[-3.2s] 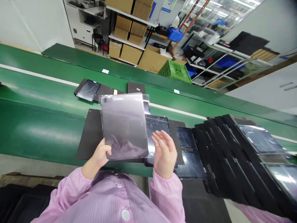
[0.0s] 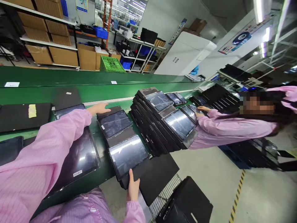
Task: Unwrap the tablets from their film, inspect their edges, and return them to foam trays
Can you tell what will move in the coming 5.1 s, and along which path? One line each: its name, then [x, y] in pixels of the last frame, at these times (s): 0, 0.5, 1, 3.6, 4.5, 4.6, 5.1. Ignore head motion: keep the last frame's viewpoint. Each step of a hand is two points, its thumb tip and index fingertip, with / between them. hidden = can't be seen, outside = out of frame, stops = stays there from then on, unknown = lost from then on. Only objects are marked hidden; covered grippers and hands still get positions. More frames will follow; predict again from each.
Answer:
clear protective film: [8, 151] [8, 151] [8, 151] outside outside stops
clear protective film: [77, 158] [77, 158] [77, 158] [77, 158] [77, 158] [77, 158] [70, 145]
left hand: [111, 110]/[108, 105] [48, 129]/[48, 114] outside outside [71, 180]/[73, 164] [71, 180]/[73, 165] [58, 180]/[61, 180]
right hand: [132, 169]/[134, 170] [136, 158]/[142, 160] [23, 145]/[24, 136] outside [94, 129]/[97, 121] [96, 131]/[98, 123] [96, 150]/[95, 151]

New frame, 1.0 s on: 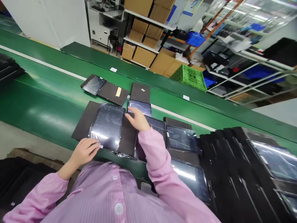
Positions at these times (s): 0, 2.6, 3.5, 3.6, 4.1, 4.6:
clear protective film: [107, 127] [98, 128] [110, 124] stops
clear protective film: [151, 136] [151, 136] [151, 136] [151, 136] [152, 136] [120, 129]
left hand: [97, 146]/[100, 144] [92, 145]/[92, 145] [139, 160]/[144, 150] [139, 160]/[144, 150] [136, 154]/[136, 155] [127, 162]/[132, 159]
right hand: [127, 116]/[127, 110] [119, 126]/[118, 127] [166, 135]/[169, 128] [167, 137]/[170, 131] [170, 156]/[162, 154] [128, 161]/[117, 160]

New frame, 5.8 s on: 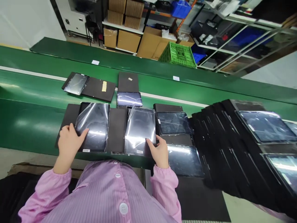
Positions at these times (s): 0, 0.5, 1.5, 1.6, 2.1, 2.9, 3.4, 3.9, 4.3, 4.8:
grey tablet: [93, 127] [93, 127] [93, 125] [94, 121] [105, 130] [109, 145] [115, 135] [134, 127] [132, 129] [128, 129]
grey tablet: [141, 131] [140, 131] [101, 127] [102, 121] [109, 122] [120, 140] [123, 130] [141, 126] [140, 127] [134, 128]
clear protective film: [93, 127] [94, 128] [92, 125] [93, 121] [95, 127] [102, 149] [107, 141] [128, 132] [125, 133] [120, 135]
left hand: [87, 128]/[71, 123] [85, 120]/[84, 120] [86, 120]/[86, 118] [86, 120]/[85, 117] [86, 133]/[81, 122] [114, 100]/[119, 111] [118, 89]/[123, 104] [139, 89]/[140, 100] [137, 89]/[139, 101] [131, 88]/[134, 100]
right hand: [148, 138]/[154, 136] [146, 127]/[152, 129] [104, 121]/[110, 114] [107, 120]/[117, 110] [110, 137]/[114, 126] [115, 168]/[120, 136] [126, 151]/[124, 128] [147, 139]/[139, 123] [144, 141]/[137, 124] [140, 142]/[133, 123]

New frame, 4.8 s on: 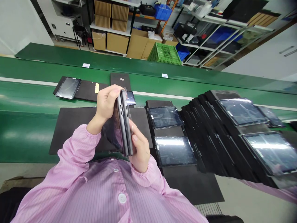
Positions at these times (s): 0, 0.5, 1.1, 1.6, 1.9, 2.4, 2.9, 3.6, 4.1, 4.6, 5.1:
grey tablet: [121, 124] [123, 125] [117, 134] [105, 144] [105, 145] [115, 140] [117, 141] [122, 138] [114, 136] [112, 136] [77, 143]
grey tablet: [127, 123] [131, 123] [123, 132] [110, 143] [111, 143] [122, 139] [126, 140] [130, 137] [123, 135] [120, 135] [89, 137]
clear protective film: [113, 129] [115, 130] [111, 138] [109, 141] [108, 143] [107, 146] [109, 145] [114, 143] [108, 139] [105, 139] hidden
left hand: [119, 86]/[125, 97] [124, 87]/[122, 95] [117, 94]/[111, 96] [97, 103]/[103, 103] [97, 105]/[104, 107] [116, 115]/[116, 105] [127, 113]/[122, 110] [131, 108]/[125, 106] [122, 105]/[118, 103] [121, 104]/[117, 104] [72, 118]/[79, 111]
right hand: [133, 134]/[125, 118] [137, 134]/[129, 119] [128, 147]/[123, 127] [109, 160]/[112, 137] [110, 158]/[113, 139] [120, 149]/[122, 134] [127, 153]/[126, 139] [129, 148]/[129, 136] [119, 147]/[123, 135] [119, 149]/[121, 136] [120, 124]/[117, 120]

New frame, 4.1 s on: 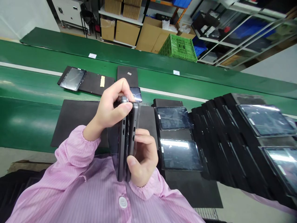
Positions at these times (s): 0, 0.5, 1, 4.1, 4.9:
grey tablet: [122, 141] [119, 141] [77, 151] hidden [62, 102]
grey tablet: [132, 141] [130, 141] [92, 143] hidden [70, 99]
yellow sticker strip: [103, 81] [103, 81] [103, 81] [108, 95] [105, 93]
left hand: [135, 105]/[128, 101] [135, 104]/[127, 102] [72, 118]/[82, 109] unknown
right hand: [126, 153]/[131, 140] [126, 157]/[130, 141] [128, 125]/[124, 120] [106, 95]/[108, 94] [102, 76]/[103, 78]

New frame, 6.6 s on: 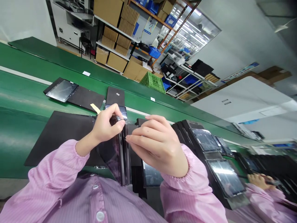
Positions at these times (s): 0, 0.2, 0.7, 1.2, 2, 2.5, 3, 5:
grey tablet: [117, 155] [118, 153] [115, 149] [115, 147] [63, 125] [68, 112] [64, 110] [91, 146]
grey tablet: [127, 155] [128, 153] [124, 150] [124, 150] [93, 82] [84, 78] [77, 74] hidden
clear protective film: [110, 155] [111, 153] [107, 149] [108, 150] hidden hidden hidden [86, 153]
clear protective film: hidden hidden hidden hidden [93, 82] [84, 78] [77, 74] hidden
left hand: [123, 121]/[117, 120] [124, 120]/[118, 119] [119, 116]/[113, 115] [116, 116]/[110, 117] [37, 112]/[45, 119] [32, 112]/[35, 117] [46, 96]/[56, 111] [67, 81]/[85, 91]
right hand: [130, 137]/[128, 141] [130, 136]/[129, 141] [133, 139]/[123, 134] [116, 161]/[113, 130] [113, 84]/[113, 87] unknown

